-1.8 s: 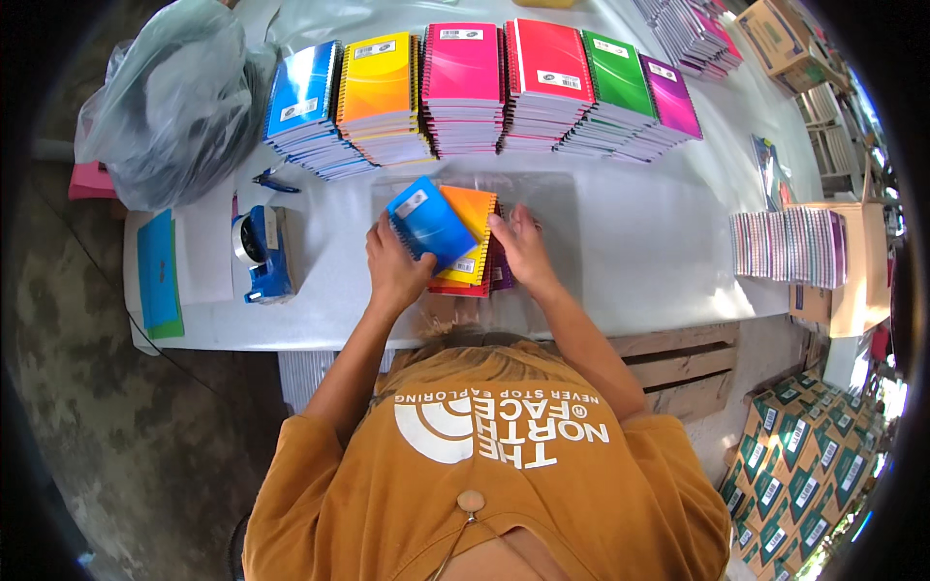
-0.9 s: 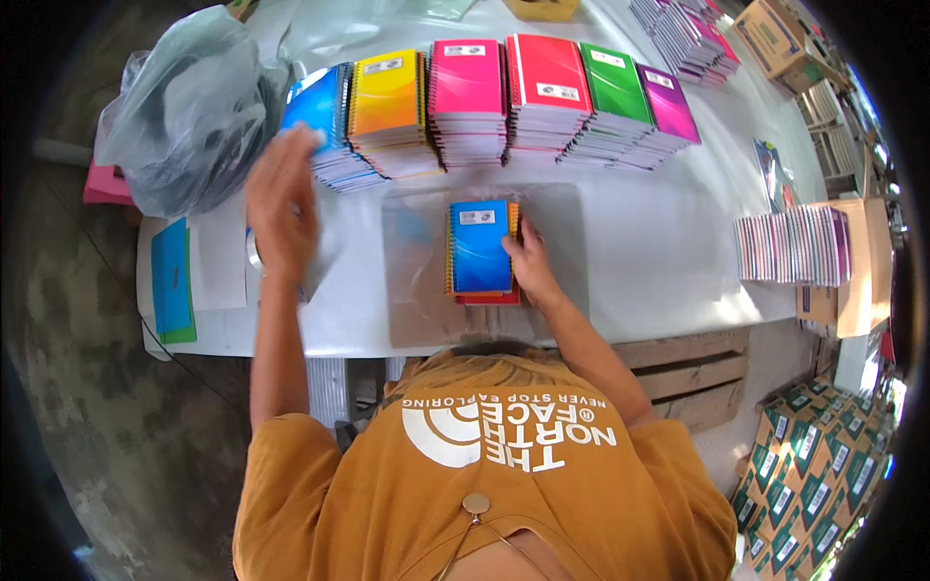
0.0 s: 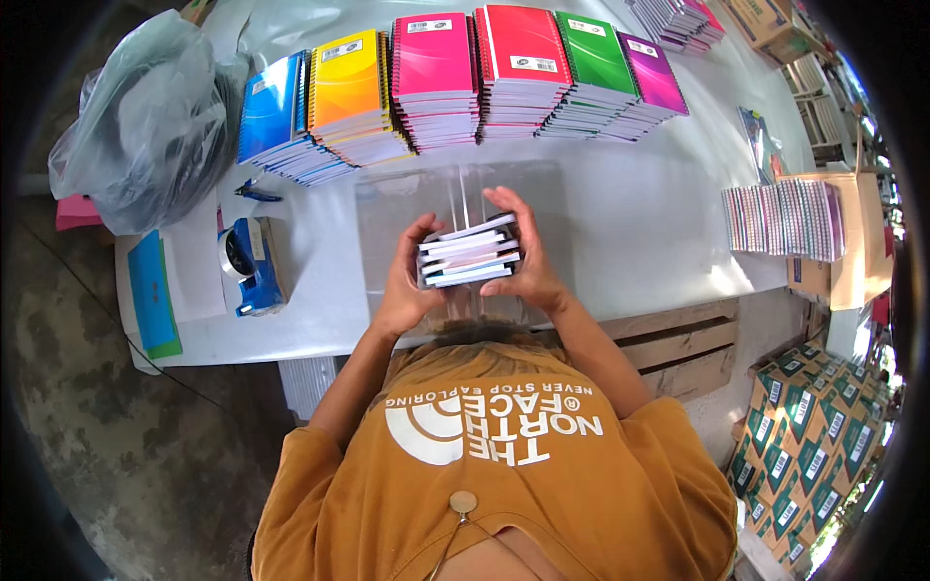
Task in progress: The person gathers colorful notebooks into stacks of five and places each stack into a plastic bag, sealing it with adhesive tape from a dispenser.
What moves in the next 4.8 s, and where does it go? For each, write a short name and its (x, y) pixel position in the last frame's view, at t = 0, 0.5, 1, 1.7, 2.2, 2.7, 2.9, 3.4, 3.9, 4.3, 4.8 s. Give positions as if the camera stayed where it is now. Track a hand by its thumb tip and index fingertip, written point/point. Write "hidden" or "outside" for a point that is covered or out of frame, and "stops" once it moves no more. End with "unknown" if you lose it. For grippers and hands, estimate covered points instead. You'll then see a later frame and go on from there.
stack of spiral notebooks: (469, 253) (477, 235) (477, 233) (471, 266) (466, 234) (466, 239) stops
blue spiral notebook: (473, 243) (479, 252) (352, 138) (276, 103) stops
left hand: (458, 286)/(430, 214) (477, 280)/(459, 231) (381, 236)/(390, 206) (474, 292)/(452, 239) (471, 263)/(459, 248) (444, 237)/(412, 206) (444, 234)/(419, 197) (401, 258)/(364, 244) (397, 260)/(363, 248) (399, 263)/(389, 250) (380, 239)/(385, 251)
right hand: (475, 285)/(492, 205) (480, 271)/(481, 214) (488, 234)/(492, 206) (467, 299)/(482, 223) (473, 252)/(481, 256) (489, 226)/(506, 206) (485, 232)/(501, 200) (537, 246)/(560, 222) (535, 241)/(551, 220) (533, 242)/(549, 228) (546, 227)/(552, 232)

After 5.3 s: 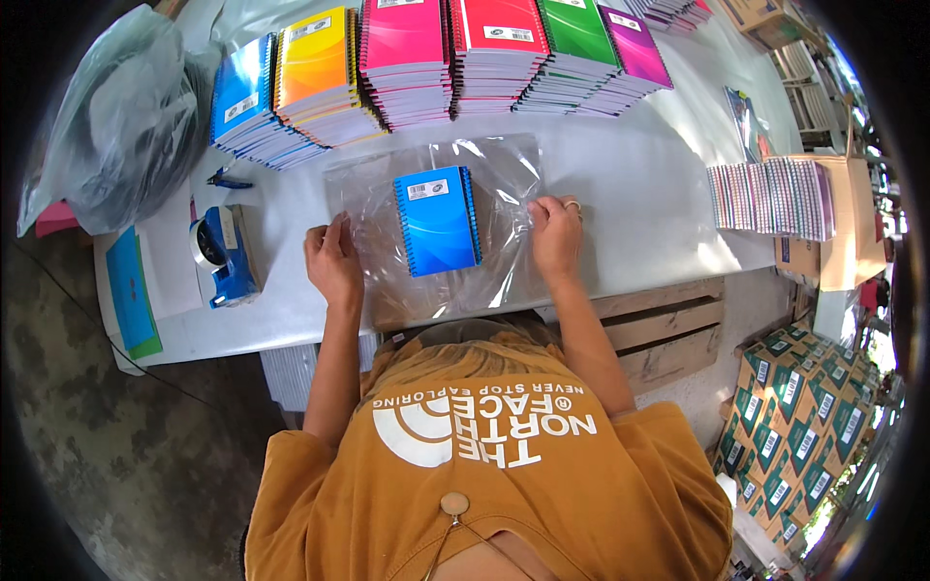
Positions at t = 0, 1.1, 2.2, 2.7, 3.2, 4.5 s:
left hand: (346, 222)/(340, 216) (387, 253)/(378, 257) (429, 155)/(419, 124) (438, 231)/(426, 180) (434, 298)/(421, 265) (441, 204)/(407, 205)
right hand: (535, 203)/(538, 203) (502, 219)/(508, 214) (446, 237)/(463, 239) (443, 232)/(454, 235) (456, 238)/(464, 244) (453, 247)/(430, 180)

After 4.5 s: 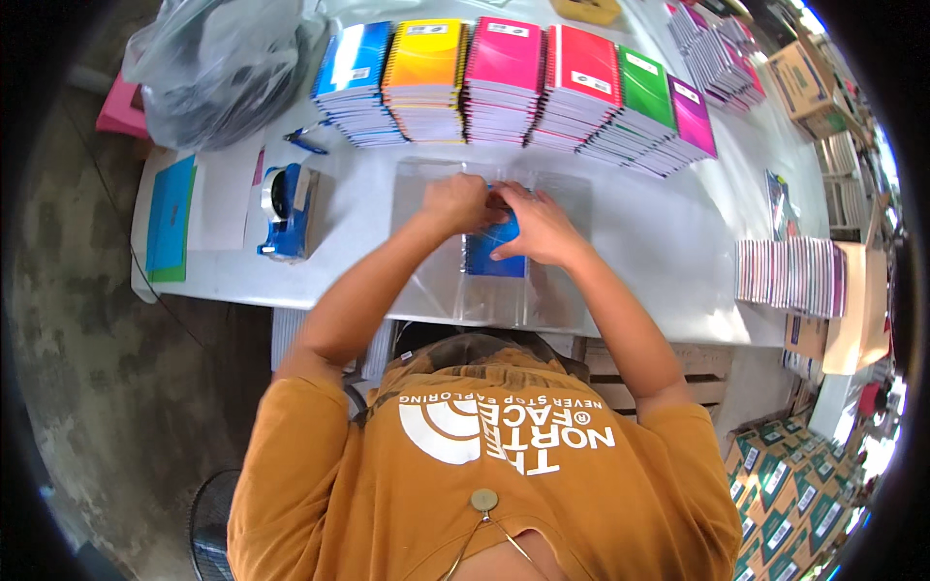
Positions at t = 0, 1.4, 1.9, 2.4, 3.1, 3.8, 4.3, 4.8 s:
stack of spiral notebooks: (494, 232) (498, 214) (500, 217) (486, 215) (487, 215) (482, 220) (469, 196) (471, 209)
clear plastic sheet: (491, 244) (496, 221) (499, 223) (477, 227) (482, 228) (476, 231) (447, 197) (471, 209)
left hand: (499, 216)/(468, 210) (506, 250)/(465, 174) (494, 226)/(499, 205) (261, 230)/(266, 229) (301, 264)/(313, 259) (477, 237)/(473, 264) (444, 252)/(428, 218) (383, 194)/(358, 151)
right hand: (499, 257)/(494, 193) (477, 242)/(481, 200) (497, 232)/(513, 205) (491, 236)/(496, 211) (498, 233)/(501, 214) (490, 247)/(479, 219) (500, 229)/(520, 151) (526, 216)/(567, 141)

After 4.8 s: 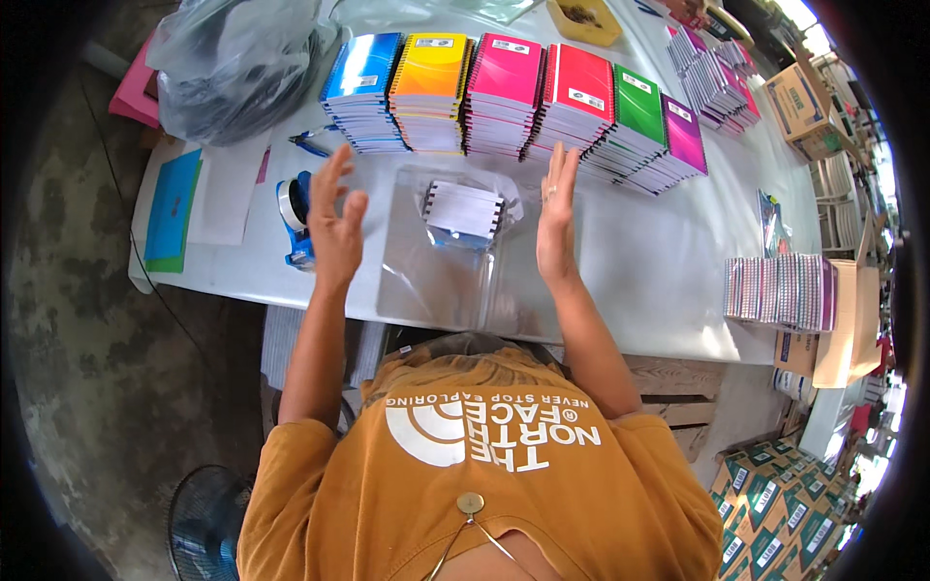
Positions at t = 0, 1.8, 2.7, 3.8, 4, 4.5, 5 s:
stack of spiral notebooks: (464, 215) (450, 201) (454, 205) (724, 278) (722, 285) stops
clear plastic sheet: (464, 215) (450, 201) (454, 205) (724, 278) (722, 285) stops
purple spiral notebooks: (683, 132) (683, 132) (683, 132) (683, 132) (683, 132) (621, 190) (497, 240)
left hand: (380, 198)/(358, 155) (289, 232)/(289, 234) (458, 225)/(458, 254) (474, 250)/(466, 249) (511, 252)/(505, 243) (489, 302)/(477, 256) (477, 266)/(476, 233)
right hand: (516, 223)/(559, 153) (470, 222)/(465, 222) (469, 227)/(467, 219) (709, 294)/(725, 277) (693, 170)/(712, 167) (632, 206)/(640, 187) (575, 180)/(598, 167)

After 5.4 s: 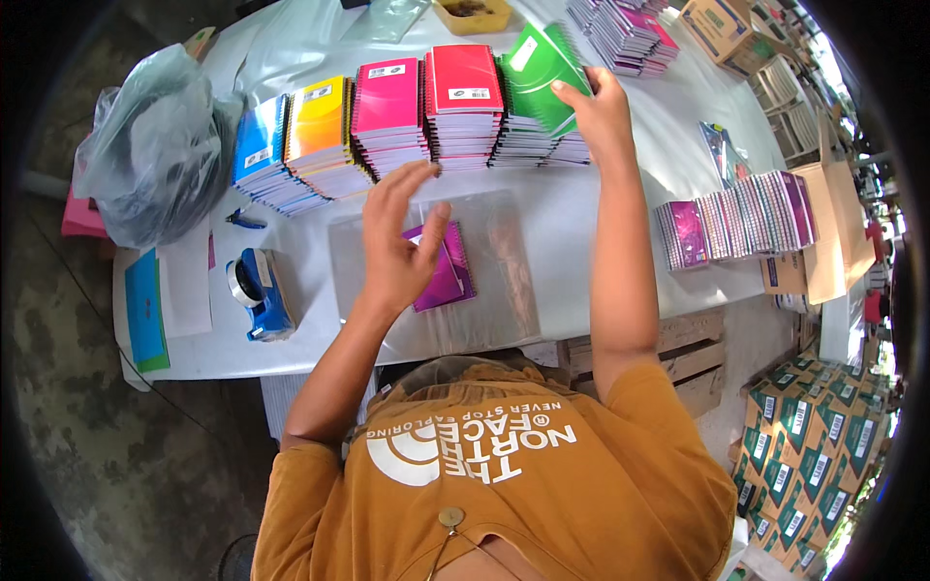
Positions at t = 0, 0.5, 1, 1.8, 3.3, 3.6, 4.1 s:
green spiral notebooks: (546, 77) (426, 261) (443, 264) hidden hidden hidden hidden
red spiral notebooks: (465, 78) (465, 78) (478, 66) (439, 259) (396, 260) (394, 259) hidden
pink spiral notebooks: (388, 96) (388, 96) (388, 96) (389, 227) (434, 253) (430, 250) (414, 279)
yellow spiral notebooks: (318, 118) (318, 118) (318, 118) (318, 118) (319, 117) (317, 117) (439, 251)
left hand: (444, 207)/(426, 167) (391, 261)/(377, 253) (430, 184)/(400, 145) (405, 290)/(407, 270) (335, 154)/(326, 124) (318, 143)/(319, 124) (395, 242)/(415, 237)
right hand: (546, 88)/(563, 81) (460, 266)/(471, 261) (496, 78)/(515, 75) (459, 278)/(470, 264) (447, 254)/(469, 222) (445, 251)/(465, 223) (471, 227)/(458, 243)

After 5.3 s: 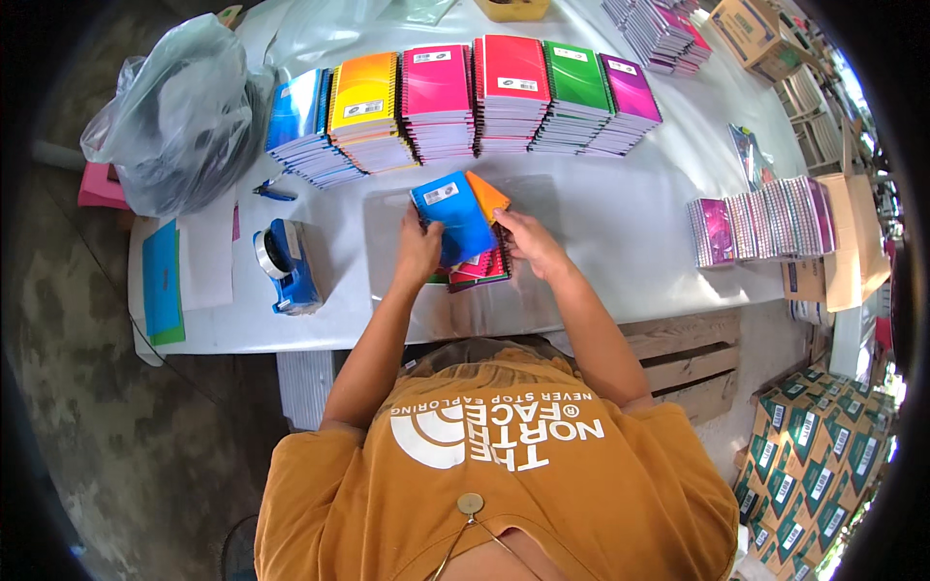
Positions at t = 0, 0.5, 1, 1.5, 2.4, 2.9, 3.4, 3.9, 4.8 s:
blue spiral notebook: (453, 218) (463, 256) hidden hidden (470, 245) stops
yellow spiral notebooks: (488, 196) (517, 240) hidden hidden hidden hidden hidden hidden hidden
left hand: (439, 218)/(417, 198) (453, 265)/(410, 197) (476, 301)/(448, 239) (467, 297)/(460, 253) (448, 232)/(420, 208) (451, 242)/(427, 210) (398, 267)/(374, 253) (406, 251)/(400, 263) (426, 269)/(407, 283)
right hand: (492, 212)/(489, 216) (469, 265)/(485, 207) (472, 304)/(493, 233) (478, 294)/(489, 247) (499, 232)/(515, 210) (487, 242)/(502, 212) (541, 264)/(554, 243) (538, 242)/(540, 245) (554, 242)/(559, 240)

